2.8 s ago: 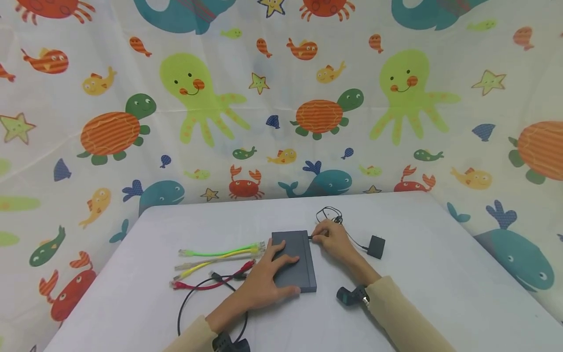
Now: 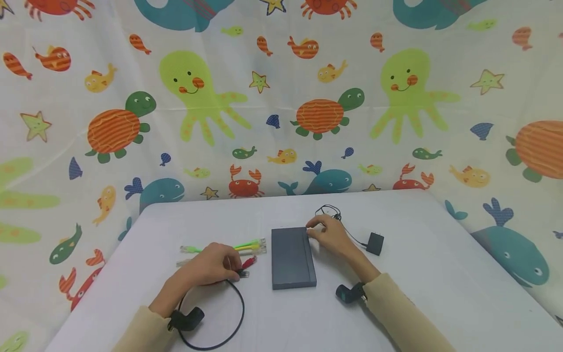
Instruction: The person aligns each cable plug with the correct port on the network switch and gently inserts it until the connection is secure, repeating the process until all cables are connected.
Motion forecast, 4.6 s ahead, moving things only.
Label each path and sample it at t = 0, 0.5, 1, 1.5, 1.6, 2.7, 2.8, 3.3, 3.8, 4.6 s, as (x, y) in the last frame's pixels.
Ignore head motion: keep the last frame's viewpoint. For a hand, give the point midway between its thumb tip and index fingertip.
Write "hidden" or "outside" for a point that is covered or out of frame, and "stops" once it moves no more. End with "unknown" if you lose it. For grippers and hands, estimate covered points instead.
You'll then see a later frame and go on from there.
black ethernet cable: (244, 312) (251, 312) (255, 311) (262, 312) stops
left hand: (235, 275) (241, 274) (253, 276) (262, 279) stops
right hand: (303, 230) (287, 246) (282, 264) stops

